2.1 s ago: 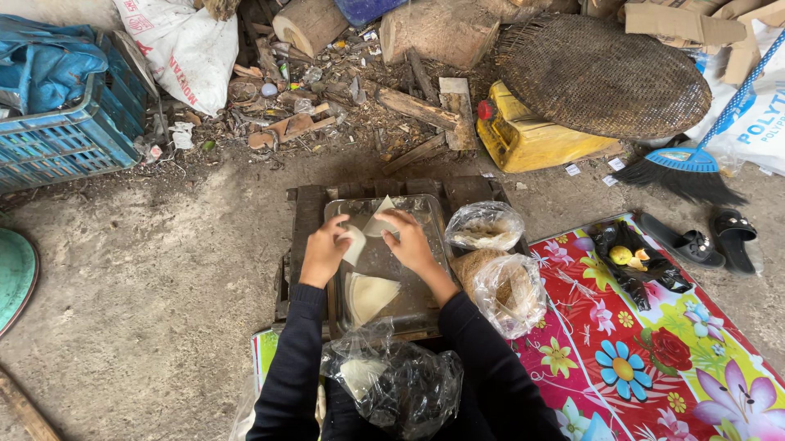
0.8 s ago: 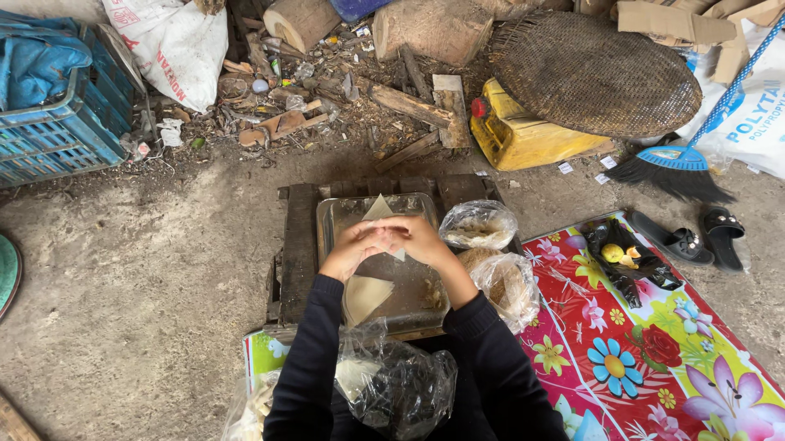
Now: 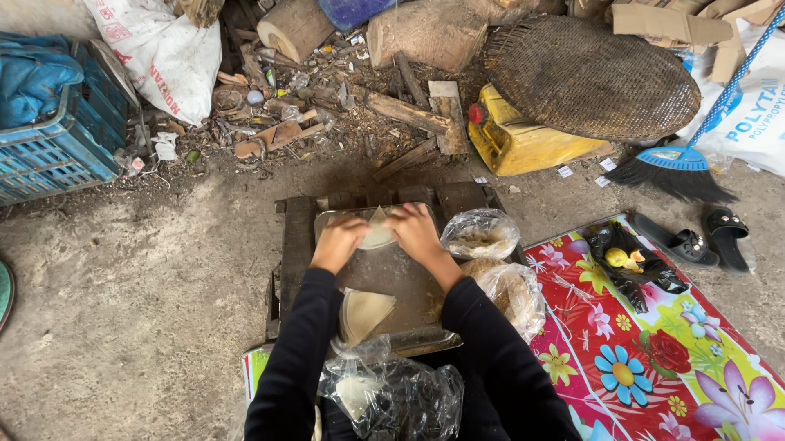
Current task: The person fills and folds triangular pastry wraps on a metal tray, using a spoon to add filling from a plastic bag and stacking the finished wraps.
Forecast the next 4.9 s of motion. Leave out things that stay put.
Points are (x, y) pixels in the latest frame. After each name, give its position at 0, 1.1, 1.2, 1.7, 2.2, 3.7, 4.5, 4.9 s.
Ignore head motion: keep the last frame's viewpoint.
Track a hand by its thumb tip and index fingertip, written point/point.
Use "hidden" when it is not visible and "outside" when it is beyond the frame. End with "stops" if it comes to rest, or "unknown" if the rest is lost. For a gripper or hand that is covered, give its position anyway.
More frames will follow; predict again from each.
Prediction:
triangular pastry wrapper: hidden (354, 321) (354, 323) (355, 321) (365, 260) (380, 263) stops
left hand: (363, 235)/(368, 229) (343, 325)/(347, 314) (344, 322)/(348, 314) (348, 318)/(348, 310) (349, 253)/(348, 251) (344, 342)/(346, 330) stops
right hand: (394, 231)/(388, 226) (358, 332)/(355, 326) (362, 327)/(357, 323) (370, 317)/(367, 314) (384, 246)/(380, 243) (728, 414)/(750, 402) (519, 434)/(519, 426) (351, 350)/(353, 337)

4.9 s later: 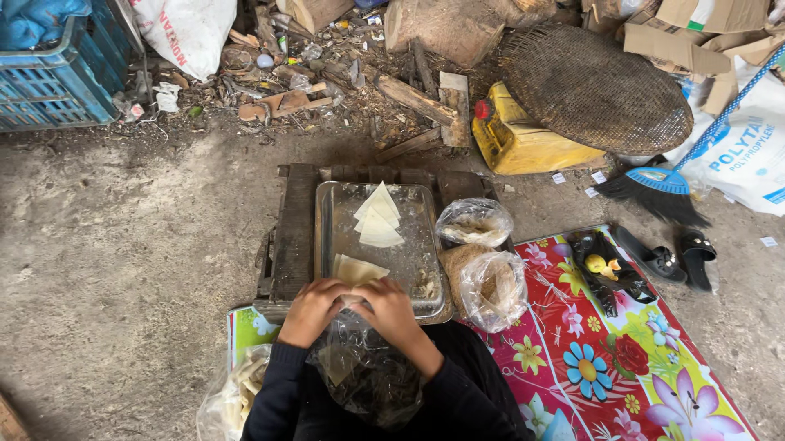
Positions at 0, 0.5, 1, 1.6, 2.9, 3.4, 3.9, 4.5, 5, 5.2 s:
triangular pastry wrapper: (353, 295) (361, 282) (386, 231) (387, 245) (380, 248) (382, 250) (382, 251) (389, 265) stops
left hand: (342, 304)/(345, 292) (352, 279)/(352, 270) (370, 234)/(370, 230) (373, 264)/(371, 261) (372, 233)/(373, 229) (373, 229)/(372, 230) (365, 240)/(366, 237) (354, 285)/(350, 276) (363, 282)/(365, 265) (372, 280)/(374, 265)
right hand: (351, 305)/(354, 293) (369, 271)/(366, 266) (399, 229)/(397, 223) (419, 258)/(411, 248) (391, 270)/(393, 267) (397, 273)/(391, 267) (392, 279)/(390, 274) (470, 238)/(456, 229) (469, 231)/(471, 224) (468, 230)/(472, 226)

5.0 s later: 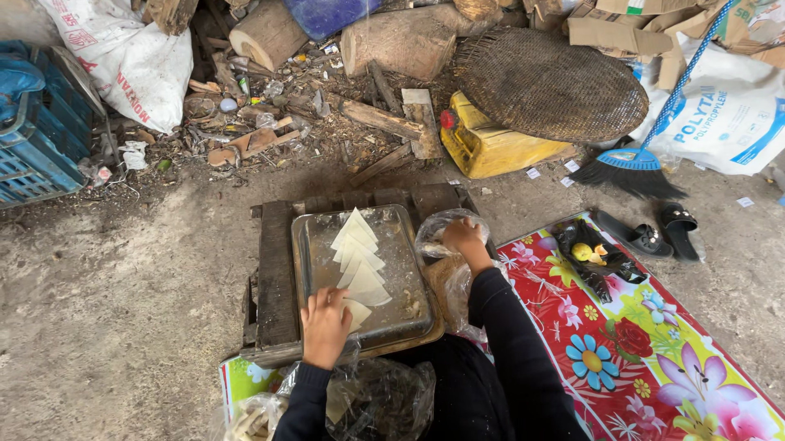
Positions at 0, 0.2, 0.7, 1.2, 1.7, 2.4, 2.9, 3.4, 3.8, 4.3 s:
left hand: (345, 310)/(344, 293) (354, 306)/(353, 291) (356, 305)/(355, 293) (363, 295)/(350, 274) (358, 291)/(347, 276) (351, 287)/(350, 277) stops
right hand: (447, 240)/(449, 233) (446, 241)/(450, 235) (448, 245)/(451, 240) (397, 278)/(363, 270) (392, 280)/(354, 269) (436, 241)/(449, 230) (459, 231)/(459, 225) (462, 227)/(452, 220) (443, 230)/(456, 222) (453, 223)/(458, 221)

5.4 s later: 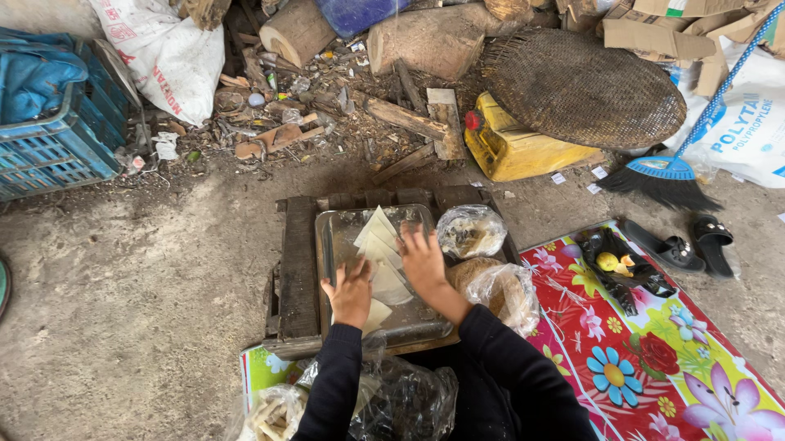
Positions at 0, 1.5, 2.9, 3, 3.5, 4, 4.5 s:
left hand: (369, 287)/(368, 266) (371, 287)/(369, 267) (370, 285)/(368, 260) (371, 284)/(368, 260) (369, 284)/(365, 260) (371, 285)/(364, 274) (370, 328)/(369, 320)
right hand: (410, 263)/(394, 239) (414, 250)/(370, 241) (396, 243)/(375, 218) (393, 243)/(371, 220) (396, 221)/(384, 196) (505, 313)/(509, 303) (514, 321)/(513, 318)

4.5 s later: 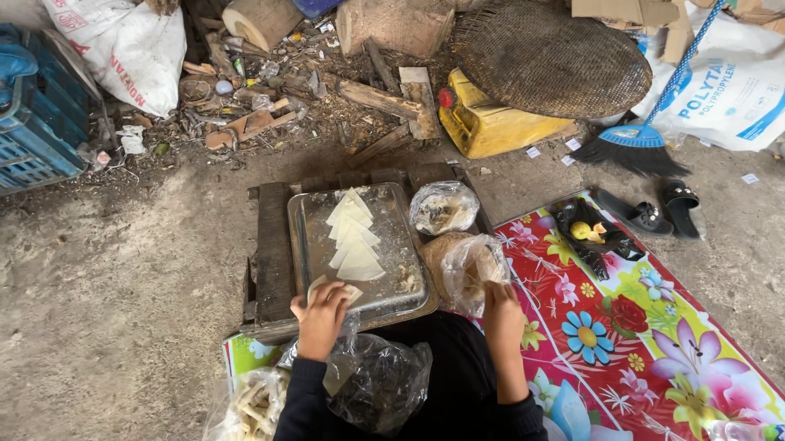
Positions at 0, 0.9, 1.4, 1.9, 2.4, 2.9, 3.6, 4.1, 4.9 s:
small spoon: (487, 274) (463, 285) (378, 271) (492, 287) (478, 292) stops
left hand: (348, 304)/(345, 296) (350, 279)/(348, 277) (349, 277)/(346, 272) (352, 277)/(347, 268) (361, 280)/(365, 269) (355, 287)/(365, 278) (355, 273)/(355, 270) (355, 271)/(353, 269) (353, 267)/(353, 263)
right hand: (487, 290)/(487, 287) (490, 294)/(483, 291) (404, 292)/(392, 274) (508, 293)/(510, 287) (393, 287)/(404, 271) (379, 274)/(371, 263) (364, 281)/(363, 271) (360, 273)/(361, 268) (360, 259)/(359, 256)

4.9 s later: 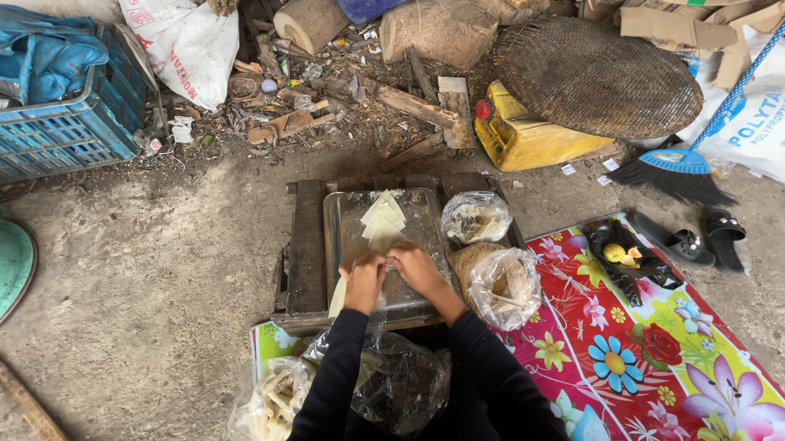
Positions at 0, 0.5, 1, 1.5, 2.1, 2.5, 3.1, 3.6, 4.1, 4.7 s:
small spoon: (504, 299) (504, 299) (504, 299) (504, 299) (504, 299) (504, 299) (504, 299) (504, 299) (514, 301) (525, 304)
triangular pastry wrapper: (385, 261) (385, 259) (385, 257) (383, 251) (383, 242) (372, 239) (383, 234) (271, 403) hidden hidden
left hand: (382, 269)/(382, 264) (380, 264)/(383, 258) (380, 261)/(381, 257) (381, 260)/(381, 253) (381, 258)/(381, 242) (383, 248)/(384, 243) (386, 236)/(386, 230) (276, 405)/(270, 397) (327, 362)/(328, 351) (383, 270)/(380, 264)
right hand: (390, 261)/(389, 257) (392, 261)/(392, 257) (396, 263)/(391, 256) (394, 253)/(388, 249) (397, 246)/(390, 242) (447, 248)/(447, 230) (398, 281)/(395, 267) (401, 281)/(399, 269) (520, 310)/(527, 295) (519, 313)/(521, 307)

